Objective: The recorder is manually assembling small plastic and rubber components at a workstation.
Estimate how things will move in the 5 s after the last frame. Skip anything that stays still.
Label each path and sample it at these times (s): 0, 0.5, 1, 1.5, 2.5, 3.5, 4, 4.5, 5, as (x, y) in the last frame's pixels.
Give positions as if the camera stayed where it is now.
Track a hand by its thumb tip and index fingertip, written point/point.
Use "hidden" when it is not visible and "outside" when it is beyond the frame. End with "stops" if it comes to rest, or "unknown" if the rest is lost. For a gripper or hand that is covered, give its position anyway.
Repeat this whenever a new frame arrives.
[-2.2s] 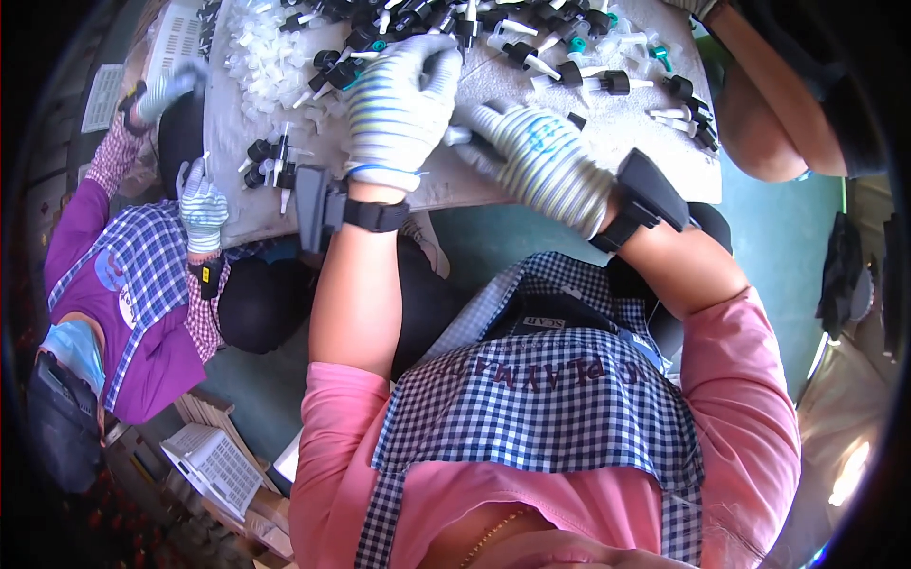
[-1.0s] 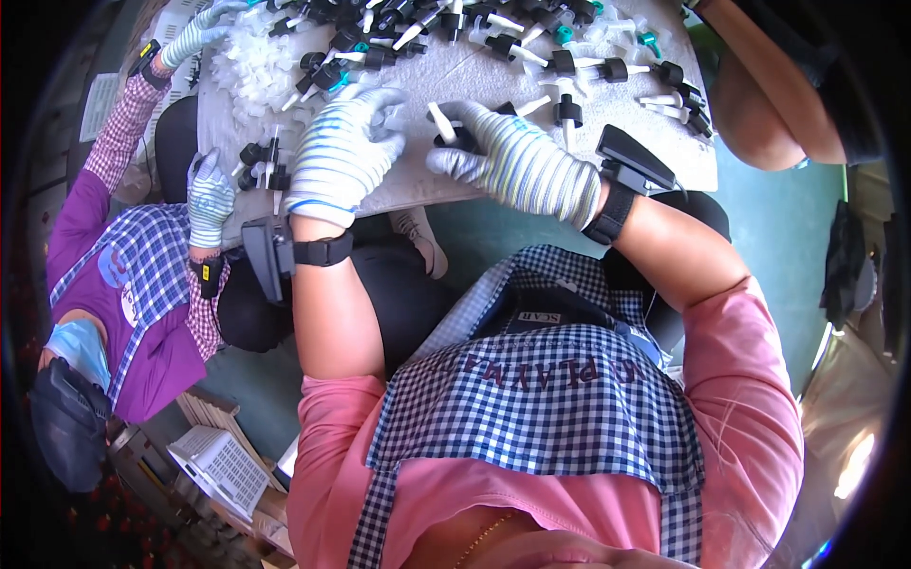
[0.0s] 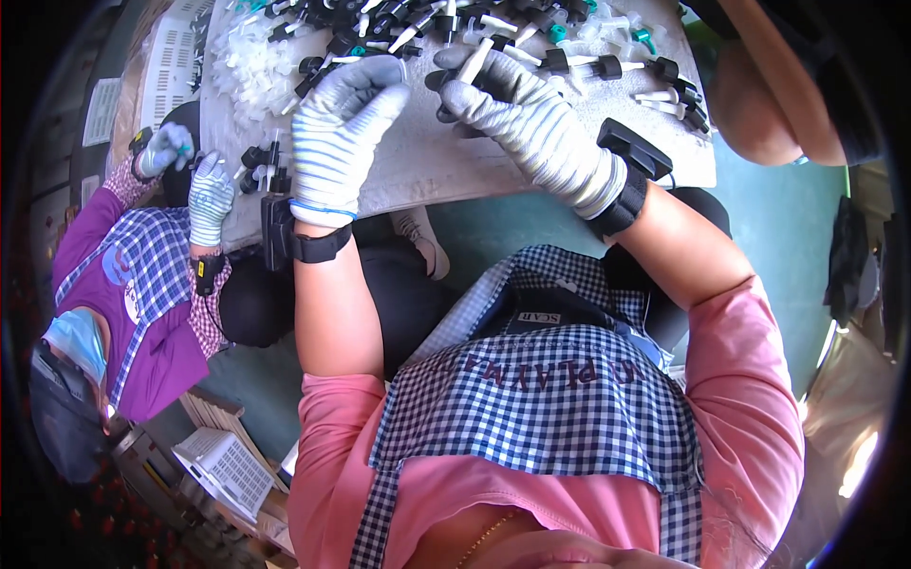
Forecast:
black pump with white stem: (458, 83) (461, 66) (461, 65) (448, 65) (434, 146) hidden hidden (465, 150) (462, 120)
clear plastic nozzle cap: hidden (430, 90) (427, 80) (404, 66) (392, 140) hidden hidden hidden hidden
left hand: (402, 94)/(393, 67) (439, 113)/(436, 82) (433, 95)/(429, 74) (379, 72)/(383, 64) (358, 69)/(393, 86) (537, 161)/(498, 138) (538, 147)/(491, 133) (419, 80)/(407, 55) (393, 82)/(378, 52)
right hand: (447, 98)/(433, 77) (463, 73)/(455, 49) (453, 79)/(452, 59) (446, 88)/(448, 47) (422, 175)/(420, 135) (515, 137)/(487, 148) (444, 195)/(435, 187) (459, 163)/(442, 120) (492, 149)/(471, 117)

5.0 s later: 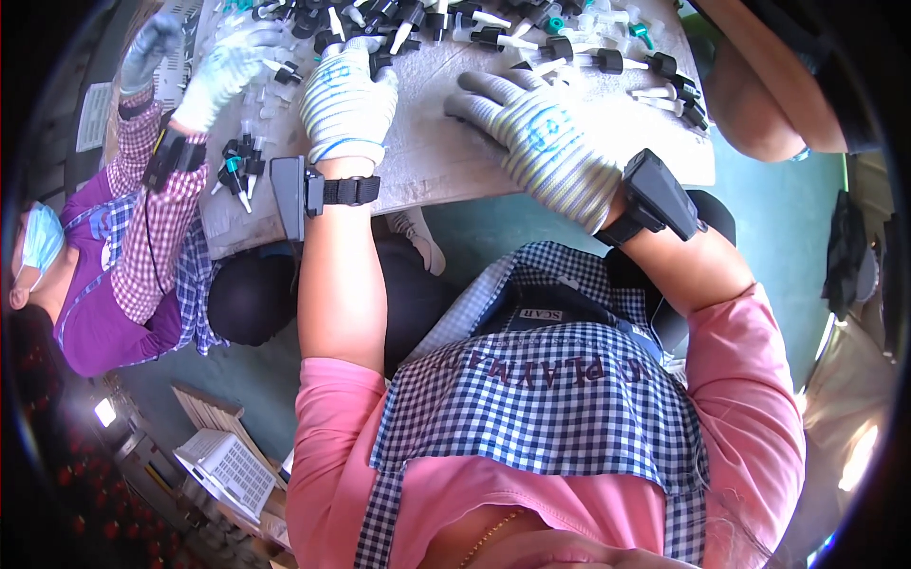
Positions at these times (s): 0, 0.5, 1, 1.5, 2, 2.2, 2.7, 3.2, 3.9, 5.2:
black pump with white stem: (437, 88) (429, 44) stops
black pump with white stem: (379, 61) (449, 103) (437, 95) (441, 99) (438, 94) (446, 98) hidden hidden (453, 118) (483, 83)
clear plastic nozzle cap: hidden hidden hidden (413, 76) (417, 77) (419, 77) hidden hidden (415, 112) (437, 107)
left hand: (383, 71)/(369, 42) (429, 94)/(434, 79) (379, 94)/(383, 70) (405, 83)/(416, 64) (415, 78)/(426, 65) (408, 81)/(427, 65) (495, 117)/(480, 100) (523, 118)/(480, 115) (409, 32)/(401, 12) (370, 50)/(372, 34)
right hand: (476, 127)/(455, 96) (436, 124)/(434, 64) (416, 119)/(432, 95) (418, 118)/(433, 96) (421, 112)/(436, 99) (423, 123)/(434, 101) (437, 173)/(421, 159) (446, 189)/(428, 167) (449, 132)/(440, 101) (441, 23)/(442, 31)

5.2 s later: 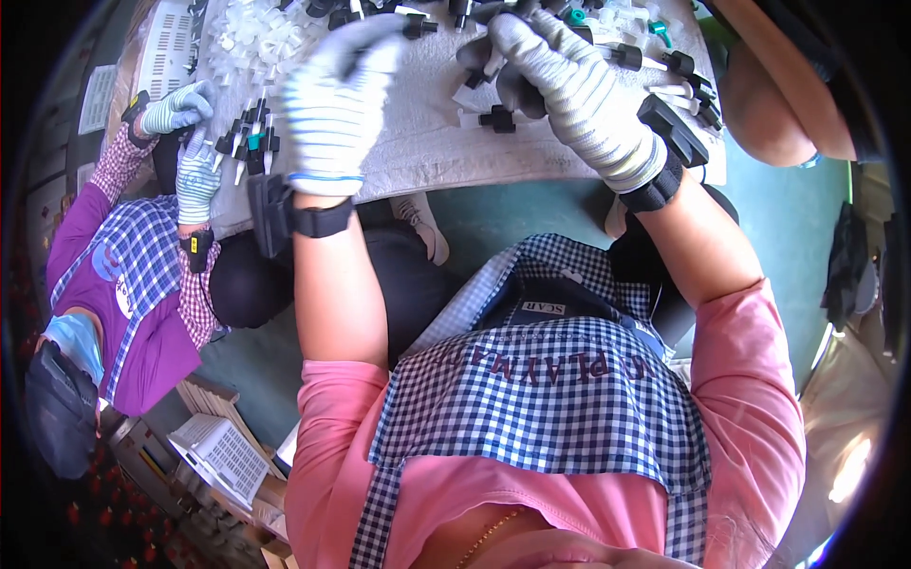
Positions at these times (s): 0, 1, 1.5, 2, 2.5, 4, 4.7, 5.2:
black pump with white stem: (507, 43) (459, 120) (462, 109) (461, 102) (460, 103) (433, 157) hidden hidden
left hand: (391, 48)/(392, 29) (356, 72)/(358, 47) (413, 70)/(414, 32) (429, 88)/(432, 46) (419, 95)/(457, 61) (429, 64)/(449, 43) (536, 112)/(506, 93) (532, 109)/(499, 86)
right hand: (482, 34)/(472, 33) (448, 148)/(452, 114) (448, 138)/(455, 109) (442, 128)/(455, 110) (440, 127)/(448, 112) (433, 185)/(422, 142) (451, 181)/(434, 166) (450, 175)/(431, 163)

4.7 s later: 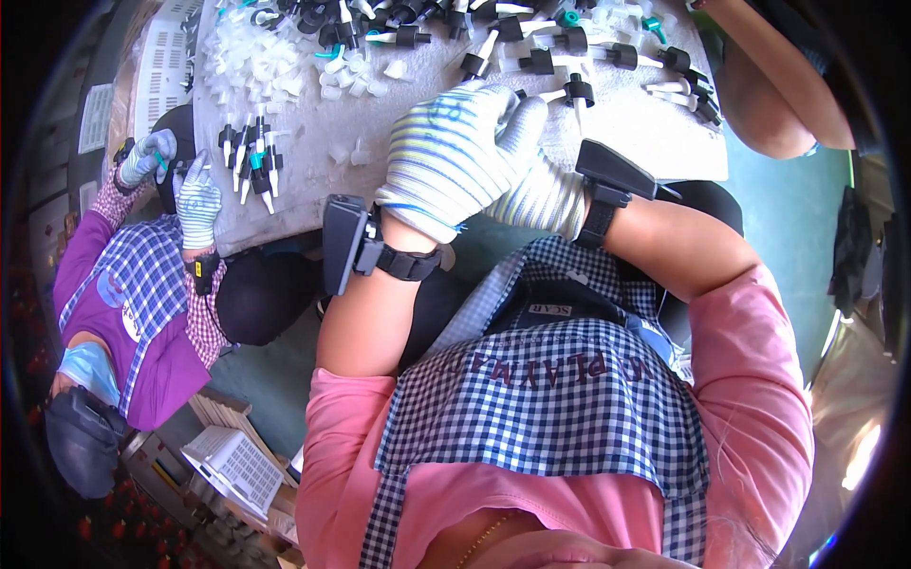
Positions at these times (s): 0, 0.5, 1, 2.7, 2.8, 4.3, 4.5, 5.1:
black pump with white stem: hidden hidden (456, 139) (488, 94) stops
black pump with white stem: (407, 36) (407, 36) (406, 35) (453, 125) (454, 122) (452, 112) (453, 119) hidden
clear plastic nozzle cap: hidden hidden hidden (412, 105) (418, 107) (436, 82) (440, 88) hidden
left hand: (536, 115)/(503, 97) (531, 112)/(496, 89) (415, 37)/(414, 17) (407, 81)/(409, 72) (410, 84)/(412, 74) (420, 93)/(431, 76) (411, 102)/(423, 85) (507, 118)/(475, 120)
right hand: (452, 187)/(435, 172) (451, 181)/(431, 169) (454, 160)/(450, 121) (447, 150)/(442, 112) (447, 149)/(441, 111) (441, 132)/(442, 118) (442, 140)/(442, 119) (455, 196)/(445, 170)

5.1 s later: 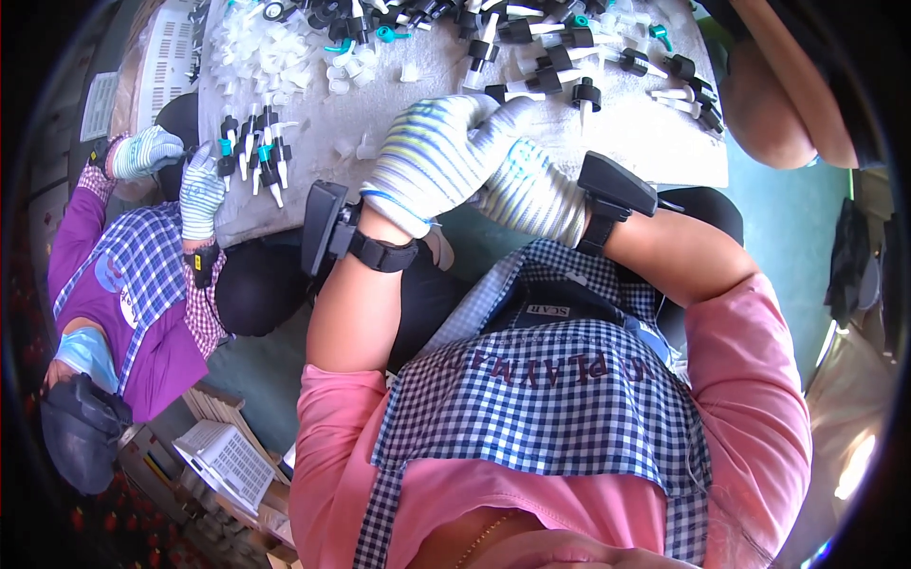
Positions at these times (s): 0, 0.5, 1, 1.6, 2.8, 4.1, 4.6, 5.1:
black pump with white stem: hidden hidden (458, 161) (642, 62) hidden hidden hidden hidden
bunch of black and white pumps: hidden hidden hidden (551, 72) (550, 79) (503, 57) (448, 42) (439, 30)
left hand: (514, 117)/(482, 119) (540, 117)/(491, 120) (441, 58)/(444, 37) (517, 114)/(497, 31) (526, 114)/(502, 5) (521, 53)/(511, 5) outside (387, 3)/outside
right hand: (460, 193)/(451, 166) (474, 188)/(459, 171) (448, 188)/(448, 138) (610, 65)/(626, 51) (565, 50)/(557, 51) (528, 25)/(530, 12) (450, 38)/outside (449, 2)/outside

